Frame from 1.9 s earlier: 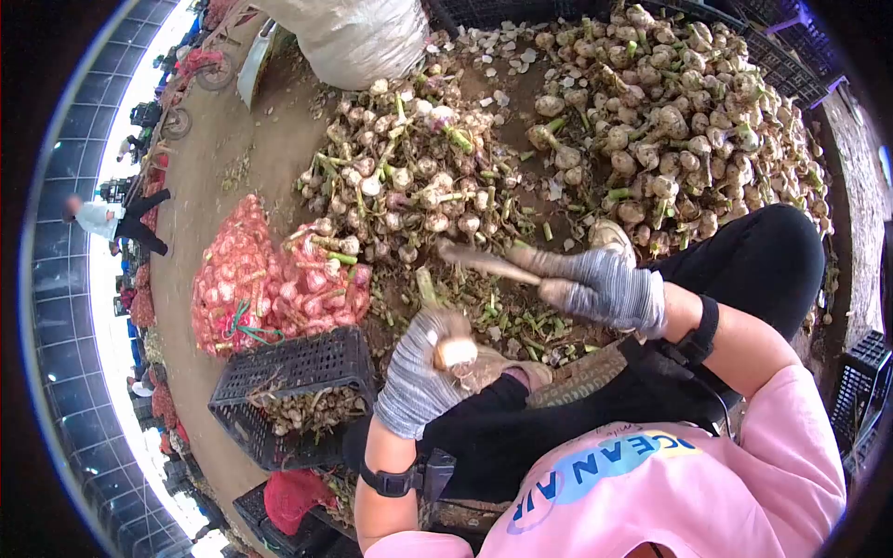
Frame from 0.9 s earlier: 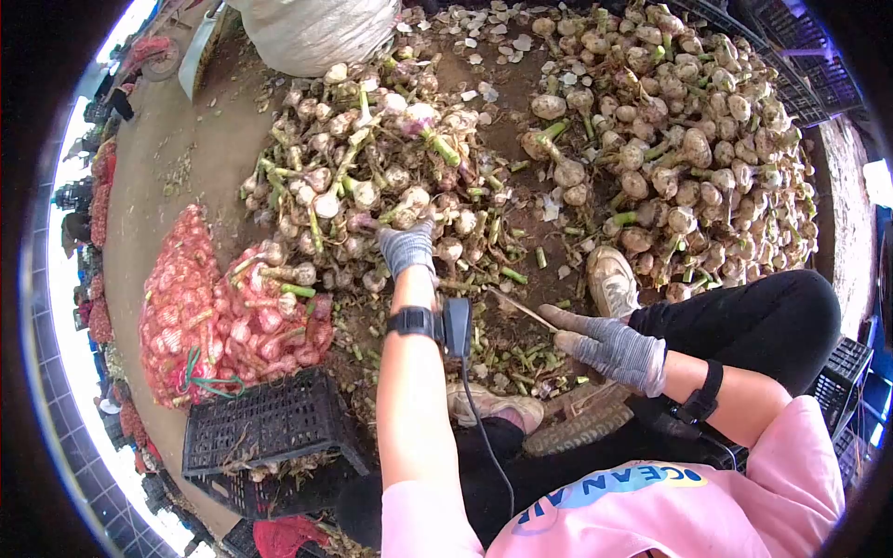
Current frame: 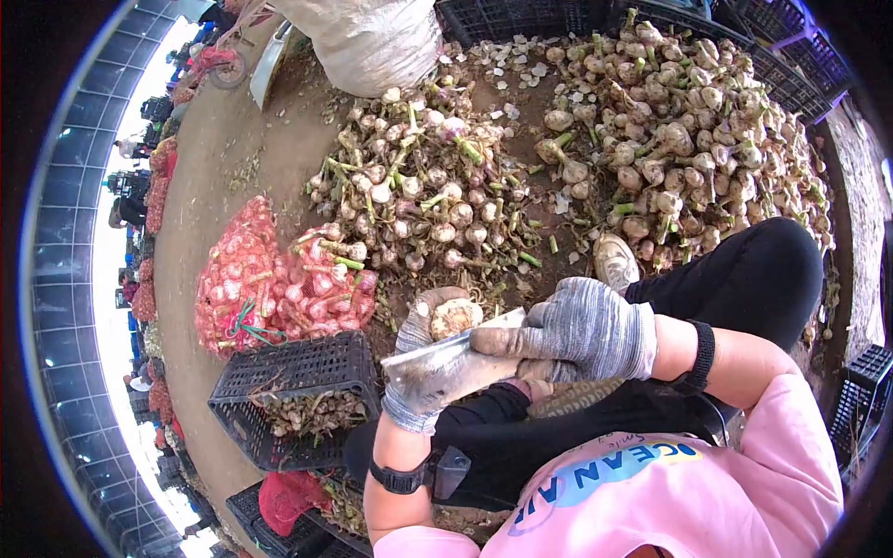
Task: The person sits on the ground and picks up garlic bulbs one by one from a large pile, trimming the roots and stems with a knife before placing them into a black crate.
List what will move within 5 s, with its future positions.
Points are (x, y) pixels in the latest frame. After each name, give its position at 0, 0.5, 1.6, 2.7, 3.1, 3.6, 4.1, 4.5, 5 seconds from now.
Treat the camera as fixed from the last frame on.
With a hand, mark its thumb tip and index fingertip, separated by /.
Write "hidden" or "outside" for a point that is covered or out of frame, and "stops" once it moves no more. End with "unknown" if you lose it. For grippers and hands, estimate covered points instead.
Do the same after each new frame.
steel knife: (458, 364) (541, 223) (521, 255) (457, 333) (467, 358) (504, 253) (533, 298) (521, 255) (522, 247)
garlic bulb: (453, 319) (455, 352) hidden hidden hidden hidden hidden hidden hidden
garlic bulb: hidden hidden hidden (444, 303) (456, 320) (454, 343) (408, 350) (665, 108) hidden
left hand: (505, 346)/(480, 298) (470, 346)/(450, 316) (464, 210)/(453, 214) (422, 296)/(448, 285) (510, 357)/(468, 310) (488, 359)/(452, 331) (404, 331)/(407, 339) (448, 217)/(431, 213) (465, 268)/(449, 255)
right hand: (540, 367)/(476, 333) (561, 267)/(549, 223) (545, 266)/(542, 264) (515, 349)/(475, 305) (533, 379)/(486, 327) (545, 279)/(530, 246) (556, 311)/(548, 305) (542, 265)/(536, 266) (540, 254)/(537, 255)

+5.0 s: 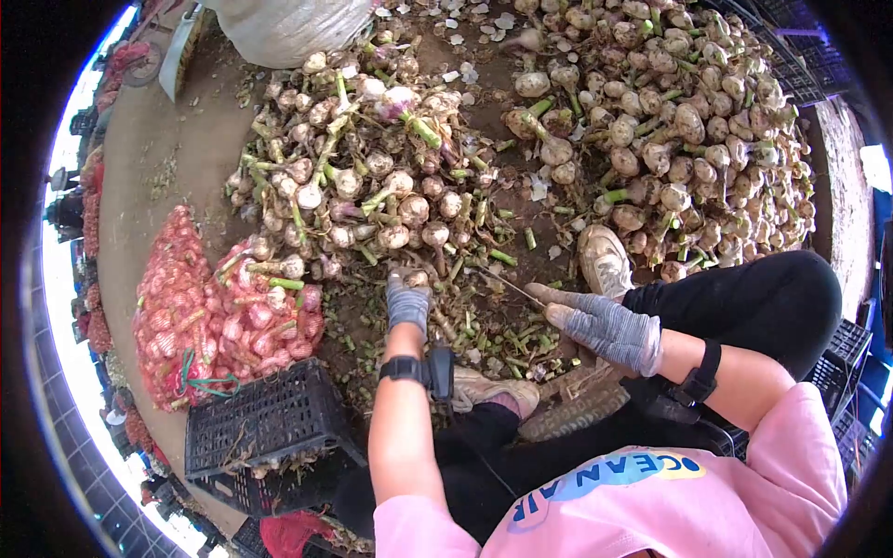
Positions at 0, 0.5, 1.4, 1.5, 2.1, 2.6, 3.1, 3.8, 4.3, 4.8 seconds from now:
steel knife: (519, 290) (486, 483) (517, 406) (520, 411) (526, 294) (524, 295) (491, 479) (497, 488) (499, 456) (559, 315)
garlic bulb: (414, 278) (439, 403) (381, 457) (386, 471) hidden hidden hidden hidden hidden hidden
garlic bulb: hidden hidden hidden hidden hidden (389, 236) (440, 417) (472, 437) (464, 395) (440, 468)
left hand: (426, 278)/(405, 262) (459, 431)/(433, 385) (411, 488)/(368, 436) (409, 511)/(371, 461) (429, 167)/(411, 160) (407, 229)/(383, 225) (450, 432)/(417, 373) (536, 443)/(458, 417) (512, 401)/(452, 376) (481, 445)/(424, 445)
right hand: (551, 311)/(536, 293) (561, 484)/(513, 441) (590, 458)/(536, 397) (579, 452)/(531, 399) (556, 326)/(538, 306) (557, 328)/(539, 312) (560, 479)/(517, 444) (574, 454)/(518, 469) (556, 437)/(514, 424) (607, 373)/(591, 287)

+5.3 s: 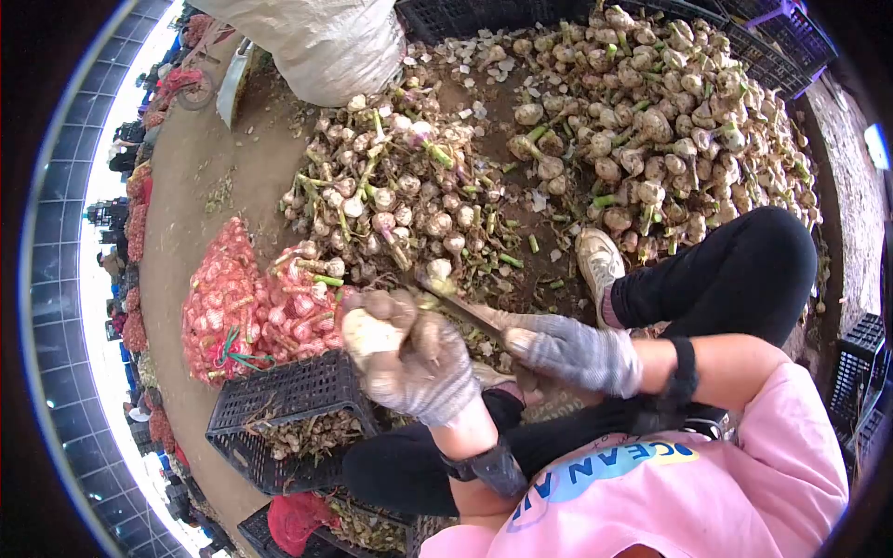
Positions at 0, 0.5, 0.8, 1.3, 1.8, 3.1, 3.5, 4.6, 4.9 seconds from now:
steel knife: (467, 312) (511, 264) (512, 266) (456, 324) (455, 402) (498, 257) (498, 250) (448, 381) (458, 366)
garlic bulb: (370, 336) (681, 107) hidden hidden hidden hidden hidden hidden hidden
garlic bulb: (440, 269) (440, 272) (441, 272) (419, 306) (445, 350) (660, 102) hidden hidden hidden
garlic bulb: (384, 222) (384, 222) (384, 222) (384, 222) (384, 222) (384, 222) (380, 239) (433, 343) (438, 335)
left hand: (379, 358)/(358, 300) (473, 234)/(454, 217) (438, 270)/(434, 278) (401, 295)/(410, 279) (495, 380)/(441, 322) (446, 190)/(428, 185) (380, 235)/(382, 246) (466, 359)/(427, 314) (487, 350)/(444, 318)
right hand: (511, 343)/(481, 313) (530, 275)/(524, 291) (528, 275)/(523, 276) (514, 345)/(479, 295) (527, 396)/(471, 366) (521, 282)/(514, 274) (518, 262)/(515, 264) (520, 367)/(458, 344) (518, 357)/(468, 329)

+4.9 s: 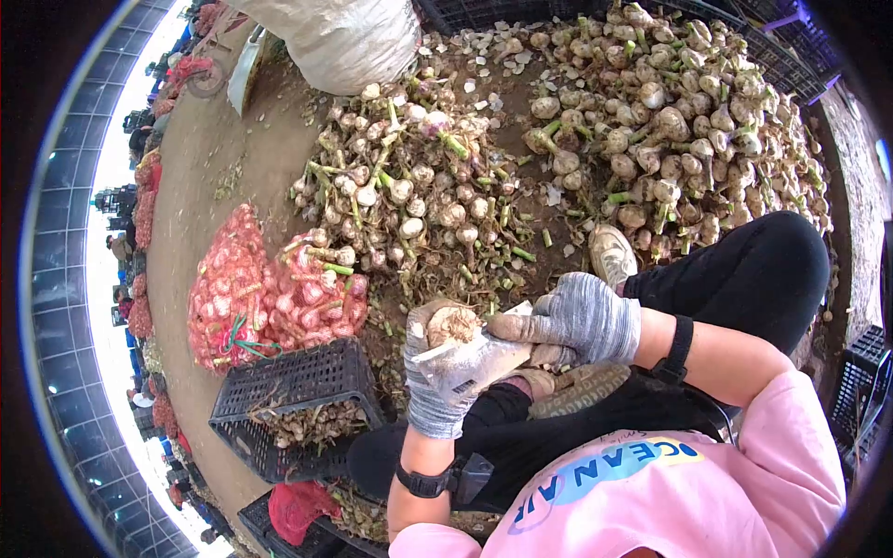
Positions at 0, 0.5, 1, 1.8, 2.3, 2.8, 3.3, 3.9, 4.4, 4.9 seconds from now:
steel knife: (472, 360) (488, 277) (527, 306) (512, 278) (498, 303) (501, 272) (529, 222) (505, 256) (469, 399) (481, 388)
garlic bulb: (452, 328) (367, 313) (365, 317) hidden hidden hidden hidden hidden hidden hidden
small garlic bulb: hidden hidden hidden (407, 206) (296, 437) hidden hidden hidden hidden hidden
garlic bulb: hidden hidden hidden hidden hidden (420, 260) (528, 292) (461, 325) (462, 338) (469, 341)
left hand: (500, 344)/(458, 310) (395, 304)/(376, 287) (353, 324)/(358, 309) (420, 205)/(413, 203) (307, 336)/(315, 338) (424, 279)/(428, 280) (481, 361)/(471, 321) (505, 342)/(442, 288) (462, 339)/(450, 299) (530, 360)/(462, 310)
right hand: (533, 352)/(484, 323) (534, 318)/(512, 264) (544, 319)/(534, 322) (526, 287)/(525, 293) (512, 311)/(513, 309) (515, 289)/(514, 285) (529, 298)/(535, 220) (559, 314)/(534, 231) (547, 397)/(494, 356) (554, 392)/(505, 348)

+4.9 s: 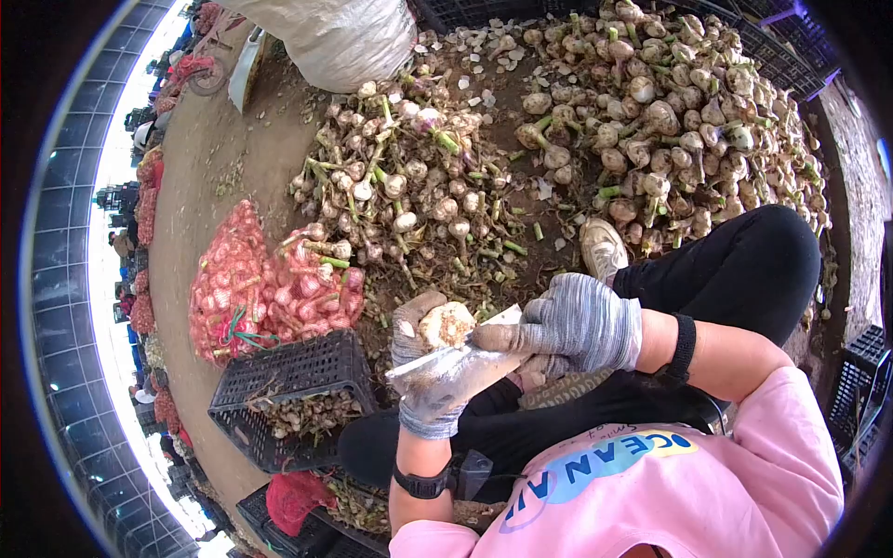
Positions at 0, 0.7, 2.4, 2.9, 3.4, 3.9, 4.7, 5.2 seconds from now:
steel knife: (455, 371) (449, 375) (455, 366) (477, 267) (512, 305) (507, 265) (489, 265) (499, 255)
garlic bulb: (446, 326) (437, 334) (453, 323) (363, 316) (352, 302) hidden hidden hidden
small garlic bulb: hidden hidden hidden hidden hidden (435, 235) (298, 388) hidden
left hand: (505, 345)/(439, 296) (411, 326)/(422, 303) (485, 337)/(451, 302) (383, 319)/(354, 280) (352, 309)/(346, 287) (444, 231)/(436, 226) (289, 381)/(294, 375) (401, 177)/(379, 154)
right hand: (528, 377)/(478, 332) (526, 367)/(471, 340) (532, 377)/(475, 334) (524, 312)/(496, 276) (527, 322)/(525, 315) (518, 275)/(525, 279) (506, 282)/(507, 278) (512, 276)/(512, 273)

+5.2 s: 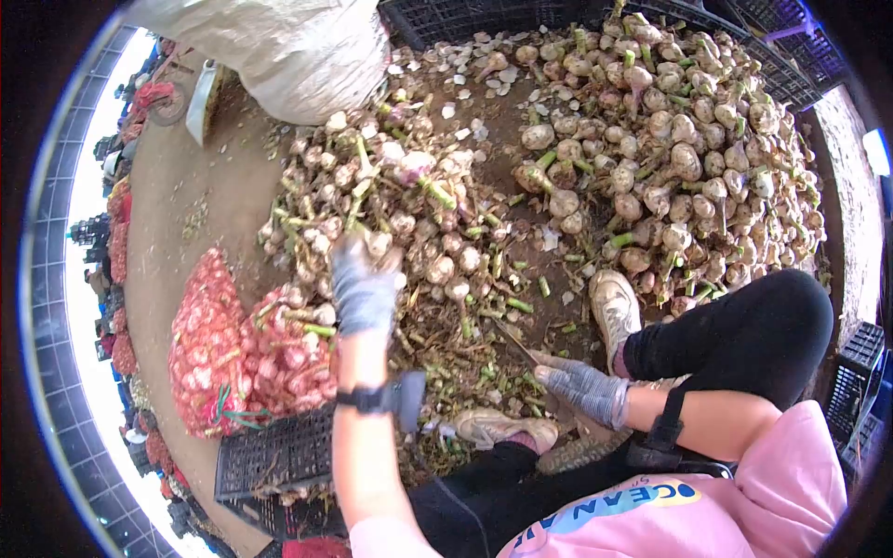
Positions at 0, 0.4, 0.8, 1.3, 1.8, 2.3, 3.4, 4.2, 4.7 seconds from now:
steel knife: (519, 346) (526, 319) (532, 332) (513, 393) (497, 535) (505, 508) hidden (498, 367) (486, 528)
garlic bulb: hidden hidden (409, 290) (431, 408) (472, 469) (495, 481) (638, 249) hidden hidden
garlic bulb: hidden hidden hidden hidden hidden hidden hidden (430, 349) (476, 465)
left hand: (394, 256)/(363, 229) (454, 198)/(436, 166) (405, 285)/(400, 276) (464, 427)/(407, 378) (536, 477)/(515, 454) (561, 484)/(536, 467) (591, 419)/(538, 345) (412, 330)/(425, 322) (549, 487)/(471, 438)
right hand: (538, 375)/(532, 360) (547, 348)/(541, 336) (556, 365)/(546, 351) (561, 430)/(542, 382) (569, 537)/(516, 501) (572, 502)/(528, 481) (550, 393)/(541, 380) (548, 402)/(532, 352) (556, 517)/(508, 505)

